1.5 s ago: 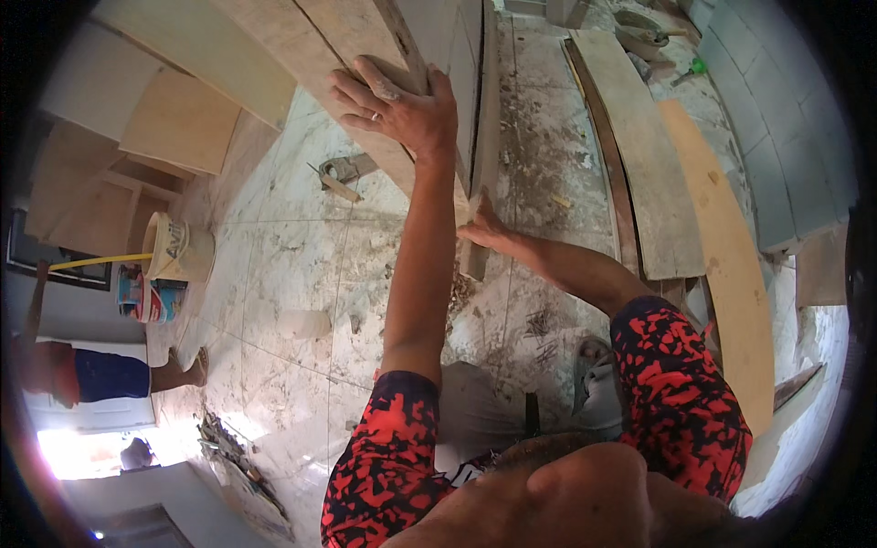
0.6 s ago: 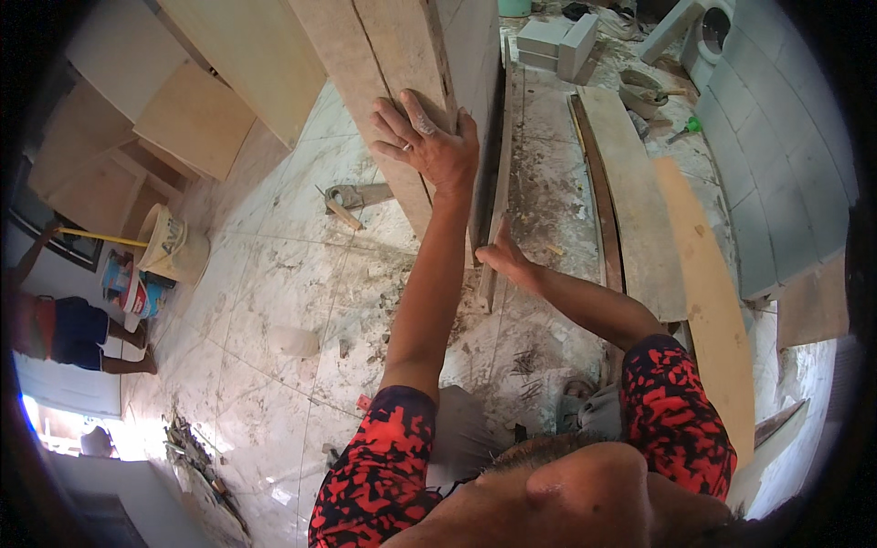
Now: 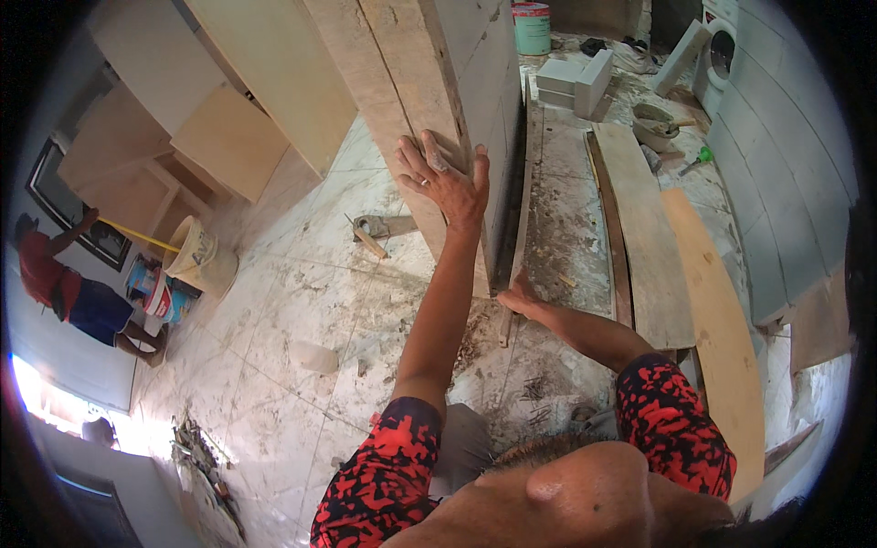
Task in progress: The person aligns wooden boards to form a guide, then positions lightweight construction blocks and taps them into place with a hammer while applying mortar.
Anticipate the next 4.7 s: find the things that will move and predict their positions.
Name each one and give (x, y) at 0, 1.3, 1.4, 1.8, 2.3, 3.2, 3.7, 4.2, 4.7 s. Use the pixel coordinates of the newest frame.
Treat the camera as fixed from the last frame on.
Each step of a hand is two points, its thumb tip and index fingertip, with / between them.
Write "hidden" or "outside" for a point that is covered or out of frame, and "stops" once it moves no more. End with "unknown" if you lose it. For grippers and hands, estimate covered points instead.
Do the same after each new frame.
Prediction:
thick wooden beam with a lengthwise seam: (410, 121) (412, 128) (412, 122) (409, 119) (410, 117) (403, 121) (405, 122) (398, 101) (292, 197)
long grey-beige plywood board: (525, 192) (524, 191) (526, 186) (532, 182) (546, 207) (533, 213) (535, 214) (542, 208) (545, 218)
left hand: (477, 153)/(423, 133) (446, 138)/(389, 126) (447, 137)/(391, 125) (442, 136)/(388, 127) (446, 135)/(391, 124) (441, 139)/(376, 126) (441, 136)/(377, 127) (373, 101)/(375, 111) (266, 227)/(270, 190)
right hand: (498, 296)/(520, 265) (495, 279)/(522, 250) (502, 265)/(531, 235) (516, 264)/(538, 240) (533, 320)/(554, 283) (510, 333)/(534, 297) (509, 331)/(535, 299) (517, 330)/(542, 296) (527, 331)/(551, 303)

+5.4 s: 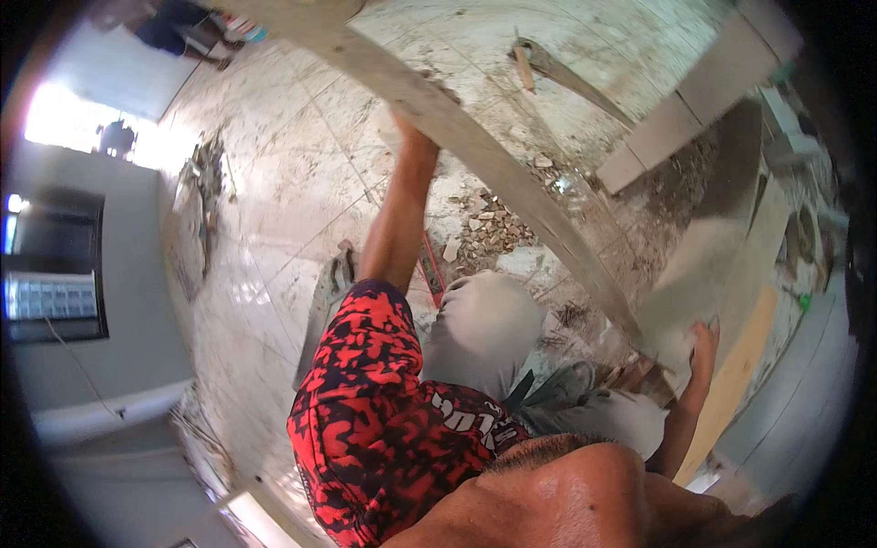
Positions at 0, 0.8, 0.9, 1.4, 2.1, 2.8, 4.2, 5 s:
thick wooden beam with a lengthwise seam: (441, 121) (529, 157) (532, 167) (541, 195) (570, 223) stops
long grey-beige plywood board: (713, 233) (736, 250) (738, 251) (735, 278) (752, 330) (726, 355) (683, 197) (646, 239)
left hand: (380, 90)/(424, 75) (489, 149)/(520, 143) (485, 154)/(513, 152) (482, 157)/(496, 157) (616, 211)/(617, 201) (733, 317)/(732, 313) (561, 183)/(605, 194) (500, 269)/(516, 263)
right hand: (697, 326)/(699, 311) (734, 365)/(737, 347) (735, 365)/(740, 347) (735, 371)/(742, 351) (712, 494)/(732, 473) outside (763, 445)/(771, 420) (750, 260)/(747, 253)

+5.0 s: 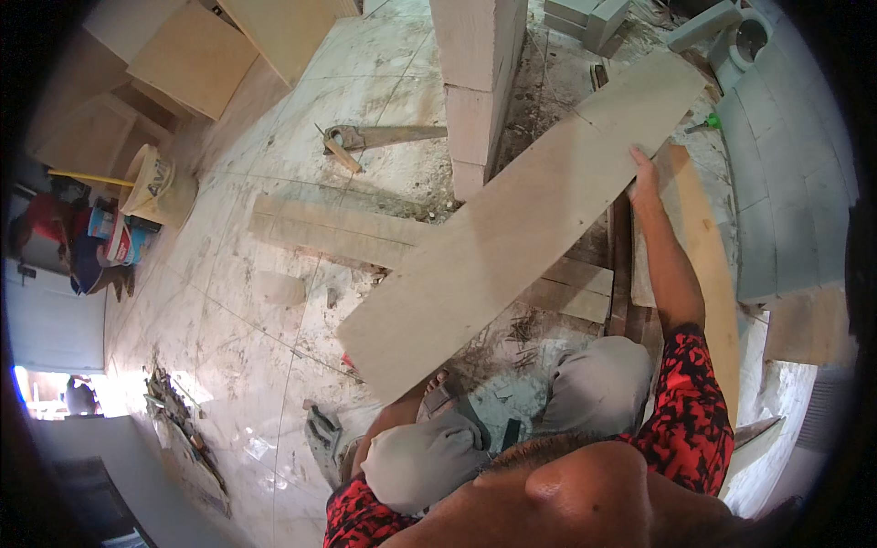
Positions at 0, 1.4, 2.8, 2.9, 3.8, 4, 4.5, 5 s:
thick wooden beam with a lengthwise seam: (400, 244) (400, 244) (538, 305) (544, 307) (583, 320) (591, 315) (613, 334) (613, 335)
long grey-beige plywood board: (528, 219) (537, 186) (533, 189) (532, 191) (549, 197) (552, 189) (560, 187) (565, 194)
left hand: (428, 344)/(441, 327) (465, 283)/(484, 278) (454, 271)/(468, 264) (455, 272)/(470, 266) (475, 295)/(486, 295) (470, 288)/(482, 287) (476, 303)/(492, 300) (486, 318)/(494, 314)
right hand: (631, 146)/(626, 142) (552, 290)/(546, 261) (684, 358)/(686, 333) (691, 362)/(694, 336) (709, 377)/(717, 337) (622, 339)/(622, 303) (645, 351)/(640, 326) (624, 339)/(624, 301)

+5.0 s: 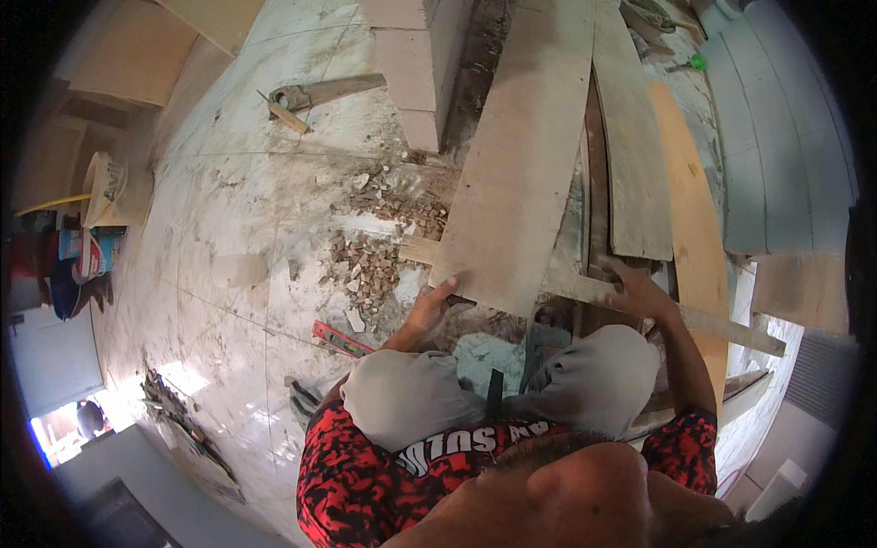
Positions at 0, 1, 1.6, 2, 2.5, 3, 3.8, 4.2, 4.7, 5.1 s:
thick wooden beam with a lengthwise seam: (592, 290) (624, 254) (588, 263) (597, 284) (580, 274) (581, 266) (592, 285) (604, 283) (597, 283) (598, 290)
long grey-beige plywood board: (532, 137) (504, 131) (485, 143) (485, 147) (485, 146) (496, 141) (478, 153) (488, 151) (482, 151) (482, 146)
left hand: (451, 278)/(461, 271) (447, 280)/(452, 266) (414, 248)/(431, 240) (424, 250)/(440, 251) (417, 231)/(412, 235) (433, 220)/(423, 210) (421, 241)/(420, 225) (432, 248)/(424, 230) (424, 246)/(427, 237) (420, 247)/(425, 241)
right hand: (604, 295)/(603, 253) (536, 173)/(539, 172) (565, 263)/(566, 221) (563, 291)/(564, 260) (564, 282)/(567, 254) (560, 281)/(564, 244) (518, 285)/(517, 231) (522, 297)/(526, 240) (517, 290)/(512, 236) (505, 294)/(508, 235)

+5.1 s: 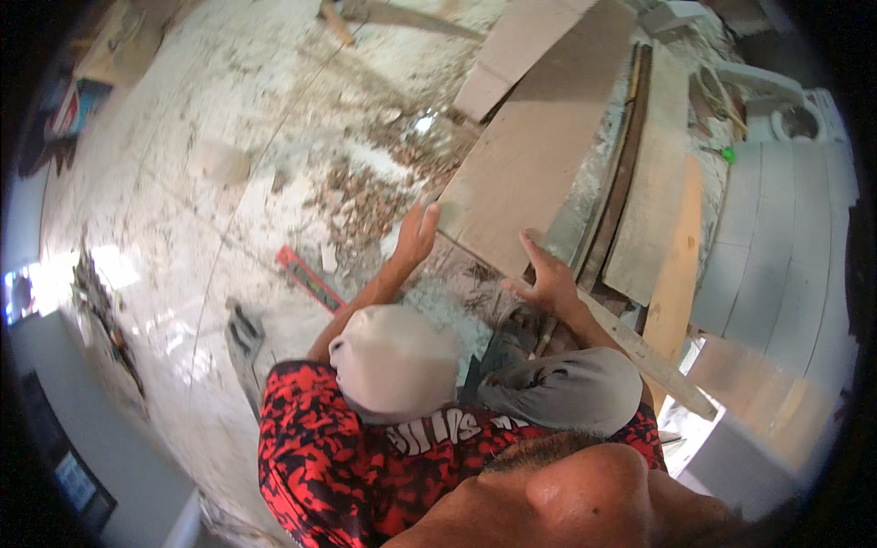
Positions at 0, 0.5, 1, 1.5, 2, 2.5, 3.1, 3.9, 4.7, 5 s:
thick wooden beam with a lengthwise seam: (596, 312) (602, 320) (598, 321) (579, 311) (581, 315) (597, 328) (580, 308) (591, 326) (612, 23) outside
long grey-beige plywood board: (537, 137) (551, 114) (553, 112) (547, 110) (586, 131) (626, 164) (682, 151) (677, 116) stops
left hand: (434, 207)/(435, 202) (433, 202)/(436, 190) (434, 203)/(437, 190) (428, 199)/(437, 191) (420, 199)/(425, 196) (423, 190)/(435, 193) (423, 203)/(423, 191) (416, 199)/(427, 197) (302, 62)/(400, 22) outside
right hand: (506, 285)/(528, 230) (517, 263)/(534, 226) (525, 252)/(543, 218) (531, 197)/(534, 187) (592, 209)/(583, 204) (645, 253)/(646, 252) (692, 221)/(686, 221) (630, 376)/(648, 351) (738, 334)/(787, 299) (718, 281)/(782, 227)

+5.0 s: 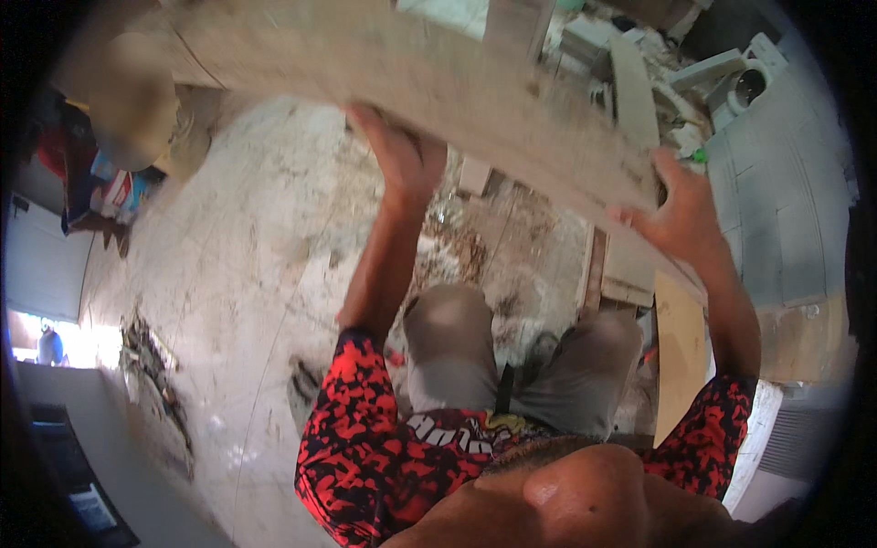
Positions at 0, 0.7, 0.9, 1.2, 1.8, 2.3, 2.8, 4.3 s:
thick wooden beam with a lengthwise seam: (432, 89) (473, 57) (477, 36) (491, 39) outside outside outside outside
right hand: (621, 213)/(652, 157) (490, 92)/(522, 61) (485, 102)/(515, 73) (490, 100)/(517, 77) (493, 93)/(508, 68) (496, 88)/(518, 58) stops

